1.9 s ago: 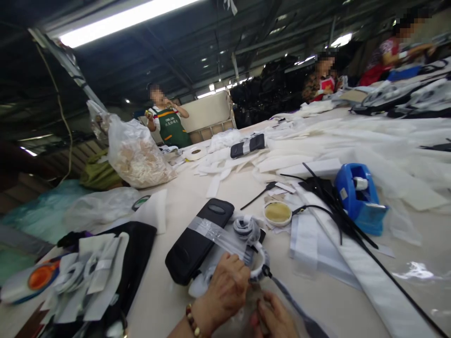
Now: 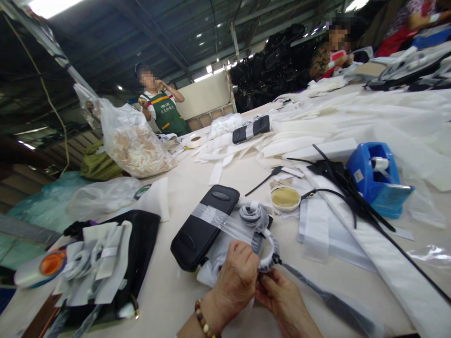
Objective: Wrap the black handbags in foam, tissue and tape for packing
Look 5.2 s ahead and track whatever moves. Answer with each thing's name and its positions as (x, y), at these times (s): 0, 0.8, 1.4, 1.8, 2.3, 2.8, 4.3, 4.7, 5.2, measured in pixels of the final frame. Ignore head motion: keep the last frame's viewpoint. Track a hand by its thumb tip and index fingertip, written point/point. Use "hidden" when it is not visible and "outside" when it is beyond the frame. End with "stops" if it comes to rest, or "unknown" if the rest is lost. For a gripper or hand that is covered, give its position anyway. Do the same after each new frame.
left hand: (252, 263)/(258, 274) (258, 269)/(257, 285) (258, 274)/(257, 288) (254, 283)/(259, 294) (248, 274)/(255, 269) (252, 272)/(256, 271) (253, 268)/(256, 273) stops
right hand: (256, 273)/(256, 272) (259, 271)/(257, 276) (258, 271)/(258, 281) (260, 271)/(260, 281) (257, 271)/(257, 283) (258, 270)/(256, 278) (257, 271)/(258, 284) (258, 272)/(261, 283) (258, 270)/(264, 282)

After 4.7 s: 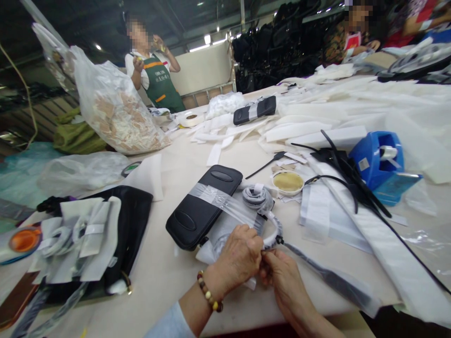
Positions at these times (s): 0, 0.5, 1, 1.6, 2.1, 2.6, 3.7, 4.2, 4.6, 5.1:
small piece of clear tape: hidden hidden hidden hidden hidden hidden hidden (398, 202) (263, 256) (260, 245)
left hand: (256, 248)/(257, 254) (256, 248)/(256, 254) (258, 246)/(259, 255) (260, 253)/(260, 255) (257, 246)/(259, 254) (253, 245)/(260, 246) (251, 247)/(259, 249) (250, 248)/(260, 249) (251, 248)/(259, 247) (252, 249)/(259, 241)
right hand: (262, 251)/(263, 262) (262, 250)/(266, 261) (263, 249)/(267, 260) (272, 263)/(269, 259) (266, 246)/(265, 260) (264, 242)/(263, 261) unknown

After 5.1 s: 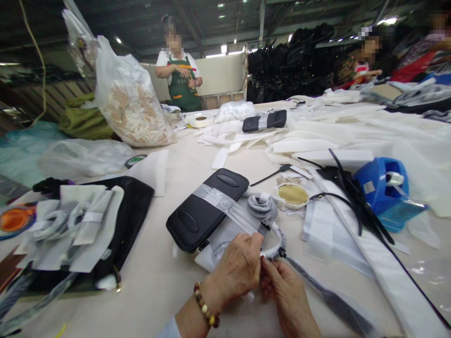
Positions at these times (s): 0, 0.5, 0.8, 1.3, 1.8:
right hand: (262, 255)/(264, 274) (260, 254)/(263, 266) (262, 260)/(262, 271) (259, 263)/(260, 263) (261, 261)/(262, 260)

